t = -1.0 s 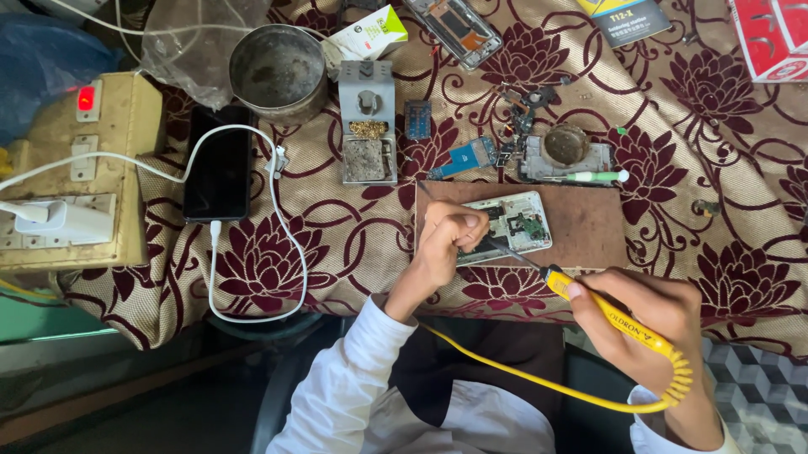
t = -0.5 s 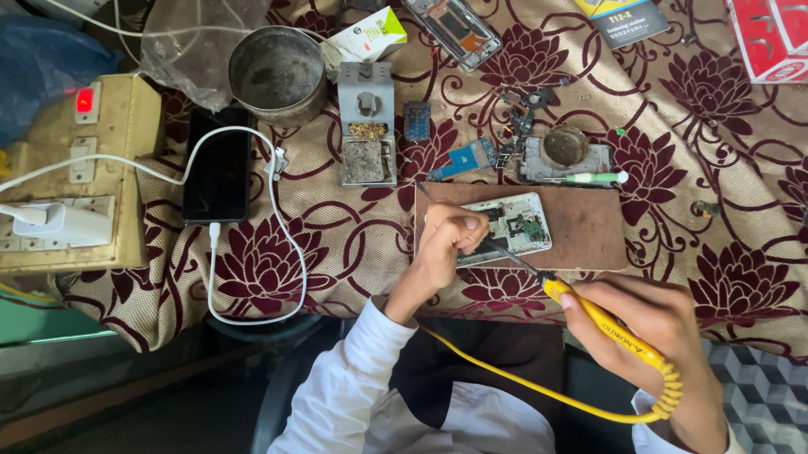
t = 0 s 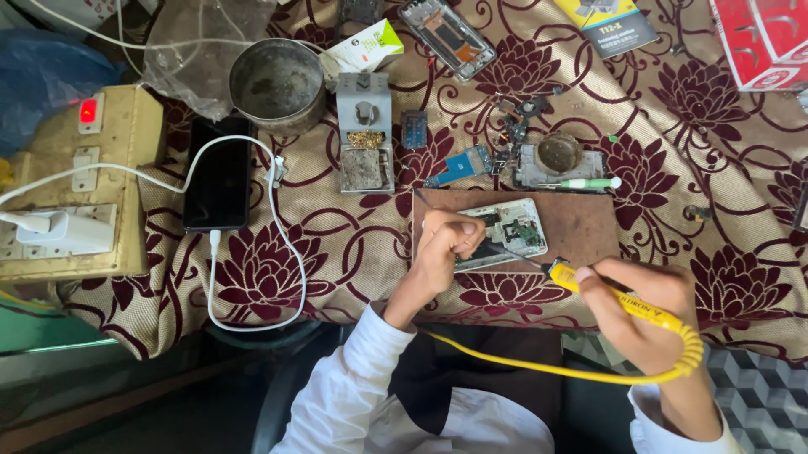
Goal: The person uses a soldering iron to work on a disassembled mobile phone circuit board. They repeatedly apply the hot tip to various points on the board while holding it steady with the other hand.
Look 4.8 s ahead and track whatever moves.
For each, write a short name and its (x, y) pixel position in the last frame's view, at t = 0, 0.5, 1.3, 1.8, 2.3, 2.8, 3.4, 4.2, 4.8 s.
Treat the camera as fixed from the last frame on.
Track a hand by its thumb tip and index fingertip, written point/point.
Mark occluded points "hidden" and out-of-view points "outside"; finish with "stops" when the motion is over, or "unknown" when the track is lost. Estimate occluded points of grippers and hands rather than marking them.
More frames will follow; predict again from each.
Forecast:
left hand: (463, 226)/(447, 244) (449, 222)/(437, 244) (444, 221)/(432, 246) (451, 221)/(438, 244) stops

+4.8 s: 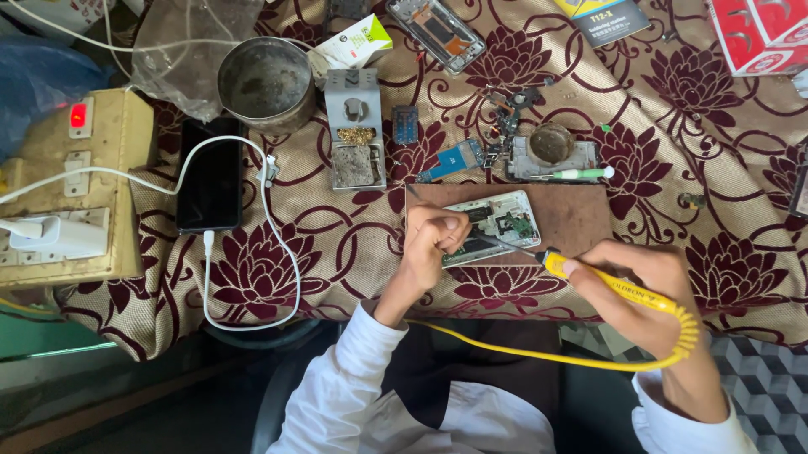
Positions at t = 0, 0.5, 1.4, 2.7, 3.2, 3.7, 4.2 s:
yellow soldering iron: (578, 271) (579, 268) (605, 264) (590, 269) (582, 269) (579, 270) (583, 262)
right hand: (574, 273)/(577, 273) (580, 263)/(585, 279) (610, 263)/(609, 258) (586, 271)/(588, 268) (581, 273)/(583, 273) (577, 276)/(575, 267) (585, 262)/(588, 272)

